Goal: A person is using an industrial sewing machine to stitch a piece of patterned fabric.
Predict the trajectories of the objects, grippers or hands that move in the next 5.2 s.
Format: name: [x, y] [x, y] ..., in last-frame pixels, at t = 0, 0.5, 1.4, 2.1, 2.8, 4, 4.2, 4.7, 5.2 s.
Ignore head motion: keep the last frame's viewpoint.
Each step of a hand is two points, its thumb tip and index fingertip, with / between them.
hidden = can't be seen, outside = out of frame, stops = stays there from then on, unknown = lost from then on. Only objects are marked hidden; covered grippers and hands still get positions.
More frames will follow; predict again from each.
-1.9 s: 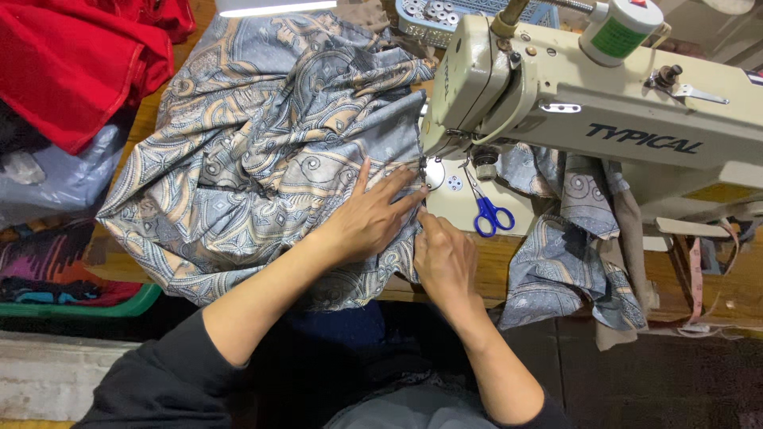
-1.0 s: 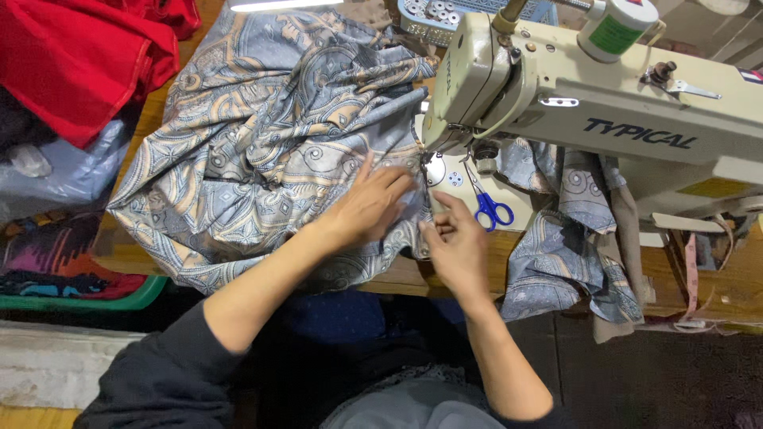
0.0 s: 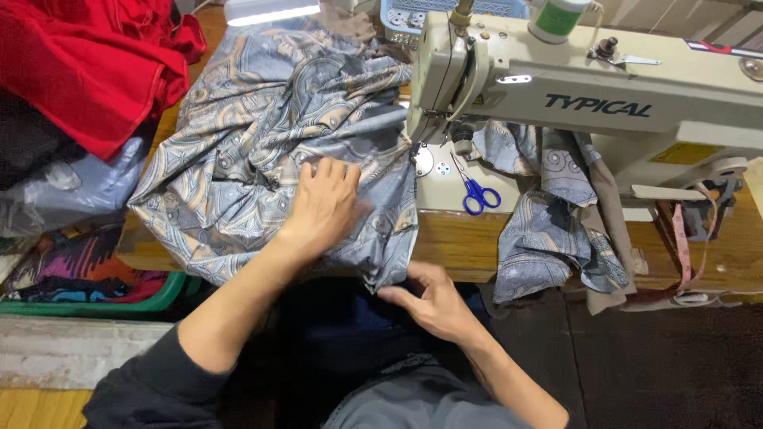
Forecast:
left hand: [365, 212]/[349, 185] [334, 152]/[344, 147] [392, 243]/[407, 247] [389, 250]/[407, 254] [394, 262]/[412, 247] [386, 242]/[412, 216] [390, 236]/[412, 211] [389, 227]/[411, 203] [393, 219]/[417, 198]
right hand: [379, 290]/[380, 283] [377, 292]/[390, 293] [423, 244]/[423, 238] [417, 239]/[419, 241] [423, 248]/[422, 245] [413, 258]/[410, 240] [412, 256]/[409, 229] [412, 245]/[408, 226] [412, 245]/[408, 224]

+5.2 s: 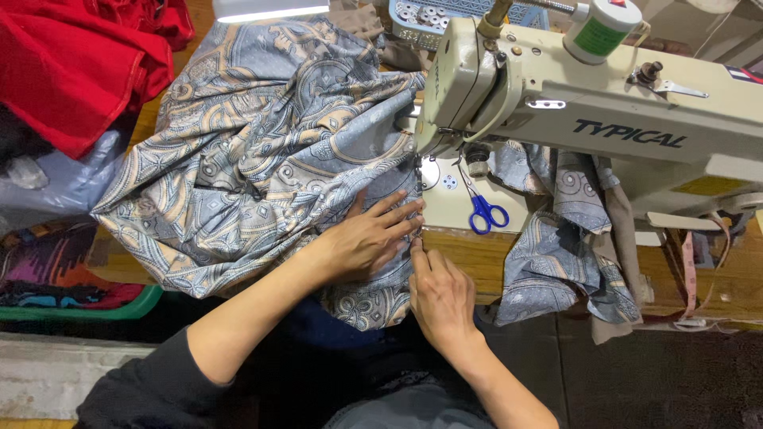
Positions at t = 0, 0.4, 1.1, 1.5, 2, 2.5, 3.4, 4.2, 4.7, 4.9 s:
left hand: [398, 244]/[426, 221] [399, 245]/[426, 219] [400, 239]/[426, 217] [399, 236]/[425, 212] [398, 228]/[423, 206] [395, 221]/[422, 206] [405, 219]/[419, 200] [402, 206]/[418, 187] [382, 227]/[395, 223] [399, 207]/[404, 202]
right hand: [418, 273]/[414, 250] [416, 271]/[414, 247] [416, 258]/[413, 242] [418, 253]/[414, 235] [420, 244]/[415, 229] [421, 251]/[417, 218] [420, 247]/[414, 214] [421, 234]/[417, 199] [413, 231]/[412, 232] [405, 230]/[402, 219]

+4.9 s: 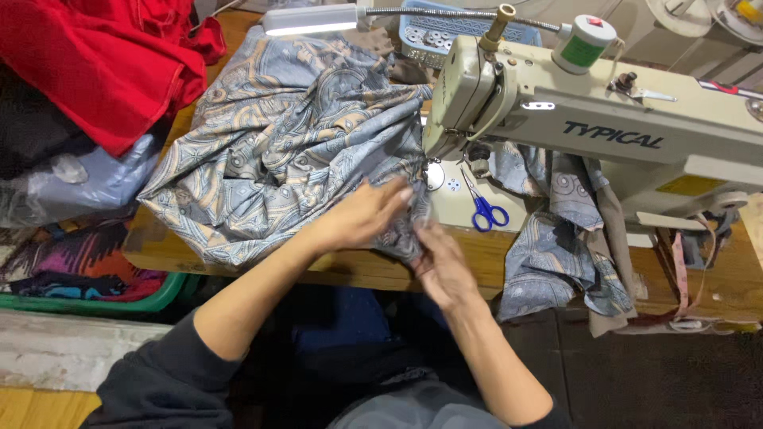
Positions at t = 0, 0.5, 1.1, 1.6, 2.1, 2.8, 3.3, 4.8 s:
blue-grey paisley patterned garment: [296, 155] [309, 159] [305, 168] [310, 168] [312, 166] [313, 172] [309, 174] [307, 173]
left hand: [411, 193]/[414, 193] [397, 216]/[400, 190] [399, 208]/[401, 218] [430, 236]/[425, 208] [430, 250]/[429, 215] [429, 252]/[432, 220] [428, 256]/[430, 228] [415, 252]/[429, 221]
right hand: [414, 219]/[411, 211] [396, 318]/[389, 304] [415, 297]/[414, 294] [432, 268]/[447, 241] [441, 285]/[445, 278] [443, 286]/[448, 270] [435, 291]/[430, 283] [423, 302]/[423, 274]

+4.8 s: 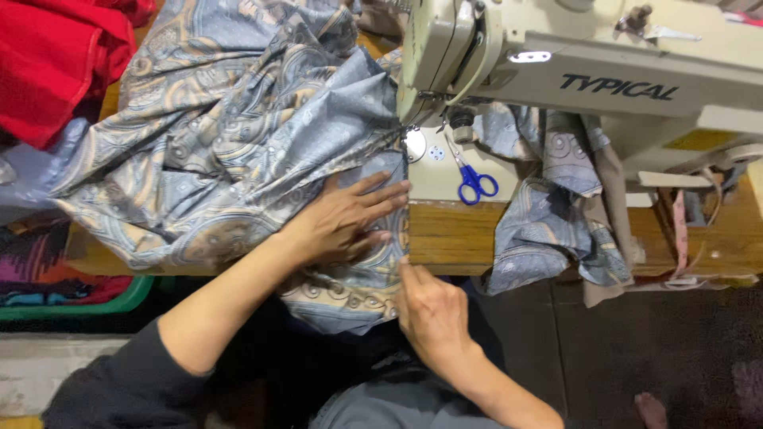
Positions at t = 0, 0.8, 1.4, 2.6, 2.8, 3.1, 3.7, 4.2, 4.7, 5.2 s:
blue-grey paisley patterned garment: [253, 155] [242, 143] [244, 140] [246, 138] [246, 139] [243, 138] [244, 135] [247, 132] stops
left hand: [389, 238]/[404, 200] [386, 229]/[399, 193] [390, 216]/[403, 181] [391, 205]/[407, 177] [390, 202]/[407, 175] [405, 207]/[404, 167] [390, 194]/[406, 164] [386, 188]/[407, 167] [385, 187]/[407, 172] [387, 176]/[406, 158]
right hand: [403, 291]/[401, 260] [401, 284]/[397, 256] [407, 275]/[403, 246] [407, 253]/[405, 226] [406, 250]/[404, 223] [405, 247]/[402, 224] [406, 237]/[398, 211] [407, 225]/[399, 200] [407, 224]/[398, 192] [404, 209]/[395, 182]

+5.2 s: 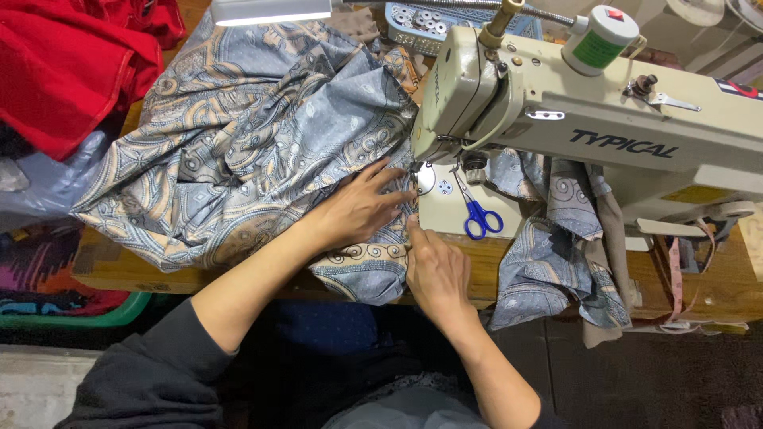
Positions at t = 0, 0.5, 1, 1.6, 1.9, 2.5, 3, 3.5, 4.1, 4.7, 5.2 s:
blue-grey paisley patterned garment: [265, 157] [264, 158] [273, 168] [272, 169] [271, 176] [278, 174] [270, 172] [274, 176] [278, 180] [275, 181] [270, 176]
left hand: [400, 211]/[420, 194] [386, 218]/[399, 219] [386, 239]/[405, 215] [341, 210]/[407, 200] [436, 282]/[395, 276] [434, 265]/[419, 292] [395, 258]/[410, 225] [415, 279]/[419, 242] [417, 282]/[417, 245] [413, 285]/[419, 249] [404, 284]/[424, 249]
right hand: [417, 246]/[409, 218] [418, 248]/[432, 224] [402, 306]/[388, 295] [387, 372]/[368, 378] [391, 368]/[380, 334] [346, 338]/[333, 325] [423, 265]/[454, 235] [431, 299]/[444, 275] [435, 304]/[434, 306] [430, 309]/[427, 290] [424, 315]/[415, 303]

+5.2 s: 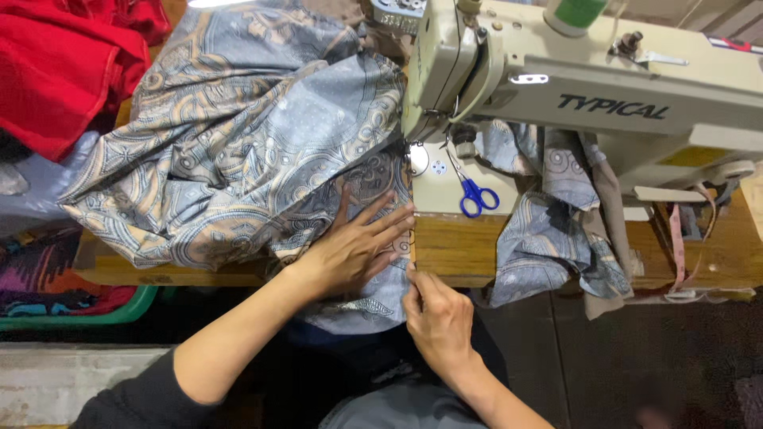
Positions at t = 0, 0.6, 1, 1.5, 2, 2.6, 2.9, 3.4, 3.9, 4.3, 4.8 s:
blue-grey paisley patterned garment: [258, 155] [258, 152] [259, 151] [260, 149] [259, 145] [259, 145] [259, 145] [258, 145] [256, 142] stops
left hand: [397, 256]/[415, 221] [395, 251]/[412, 218] [395, 246]/[411, 213] [397, 237]/[411, 200] [397, 229]/[409, 192] [392, 217]/[410, 185] [389, 216]/[410, 204] [391, 227]/[415, 201] [386, 213]/[411, 198] [385, 206]/[417, 191] [382, 197]/[414, 186]
right hand: [418, 286]/[409, 275] [415, 281]/[407, 268] [415, 274]/[407, 262] [416, 271]/[407, 250] [416, 264]/[404, 241] [415, 251]/[403, 231] [415, 248]/[404, 230] [415, 243]/[403, 222] [415, 236]/[403, 211] [413, 231]/[402, 209] [414, 222]/[401, 200]

